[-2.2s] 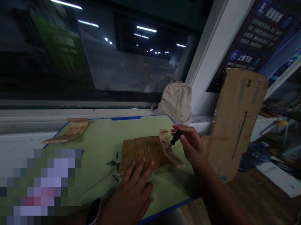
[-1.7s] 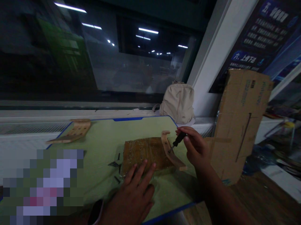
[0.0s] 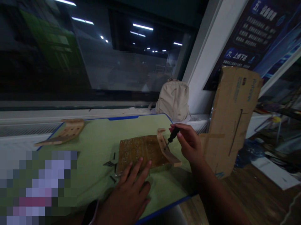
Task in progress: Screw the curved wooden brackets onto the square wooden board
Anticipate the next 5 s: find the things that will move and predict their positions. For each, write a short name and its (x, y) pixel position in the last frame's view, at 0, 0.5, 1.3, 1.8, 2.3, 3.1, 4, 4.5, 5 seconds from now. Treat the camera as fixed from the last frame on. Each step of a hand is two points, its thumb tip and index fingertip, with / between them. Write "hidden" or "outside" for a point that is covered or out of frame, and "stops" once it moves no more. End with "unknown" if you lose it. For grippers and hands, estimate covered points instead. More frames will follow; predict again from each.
right hand: (177, 133)/(176, 127) (179, 134)/(174, 126) (175, 136)/(176, 129) (179, 133)/(179, 128) (176, 137)/(175, 127) (174, 136)/(178, 128) (179, 137)/(176, 121) (179, 134)/(175, 126) (179, 134)/(177, 129)

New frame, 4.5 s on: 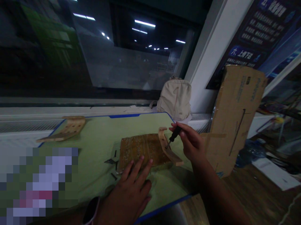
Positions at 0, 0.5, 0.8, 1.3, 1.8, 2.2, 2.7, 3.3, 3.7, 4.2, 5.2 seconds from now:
right hand: (181, 133)/(177, 124) (181, 133)/(180, 127) (180, 133)/(183, 126) (180, 133)/(183, 127) (179, 133)/(182, 128) (181, 132)/(178, 126) (181, 133)/(176, 126) (178, 134)/(183, 126) (182, 134)/(178, 128) (181, 135)/(179, 128) (181, 137)/(180, 131)

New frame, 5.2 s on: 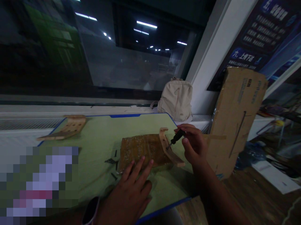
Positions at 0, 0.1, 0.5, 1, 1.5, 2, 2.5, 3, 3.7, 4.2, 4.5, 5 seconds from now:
right hand: (182, 138)/(182, 132) (182, 137)/(181, 131) (183, 138)/(179, 130) (182, 138)/(179, 130) (181, 139)/(180, 131) (188, 137)/(179, 127) (182, 138)/(182, 131) (181, 138)/(180, 129) (179, 135)/(184, 129) (176, 137)/(184, 130) (180, 137)/(178, 127) (182, 136)/(180, 130)

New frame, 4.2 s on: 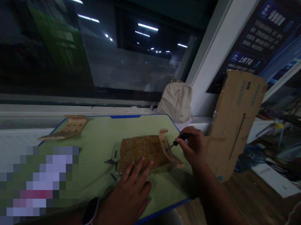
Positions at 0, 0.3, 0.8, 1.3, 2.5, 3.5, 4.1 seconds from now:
right hand: (176, 138)/(184, 132) (180, 138)/(177, 128) (181, 138)/(180, 131) (179, 138)/(178, 128) (178, 139)/(185, 134) (179, 141)/(178, 131) (179, 138)/(176, 130)

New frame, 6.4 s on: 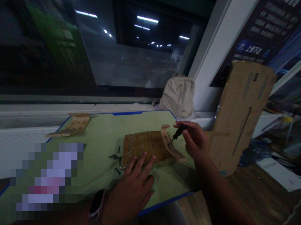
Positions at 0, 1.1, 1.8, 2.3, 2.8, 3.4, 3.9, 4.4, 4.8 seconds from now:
right hand: (183, 131)/(182, 125) (182, 130)/(185, 124) (182, 132)/(182, 126) (180, 133)/(186, 125) (178, 134)/(185, 127) (186, 135)/(179, 127) (179, 136)/(186, 128) (180, 133)/(185, 125) (183, 131)/(187, 121)

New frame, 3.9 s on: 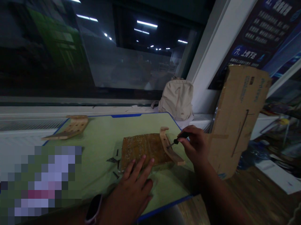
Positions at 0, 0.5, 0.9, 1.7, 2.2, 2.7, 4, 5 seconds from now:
right hand: (178, 138)/(184, 131) (179, 136)/(184, 128) (181, 134)/(185, 124) (182, 133)/(180, 124) (182, 134)/(179, 124) (182, 134)/(179, 124) (181, 137)/(184, 131) (180, 135)/(184, 129)

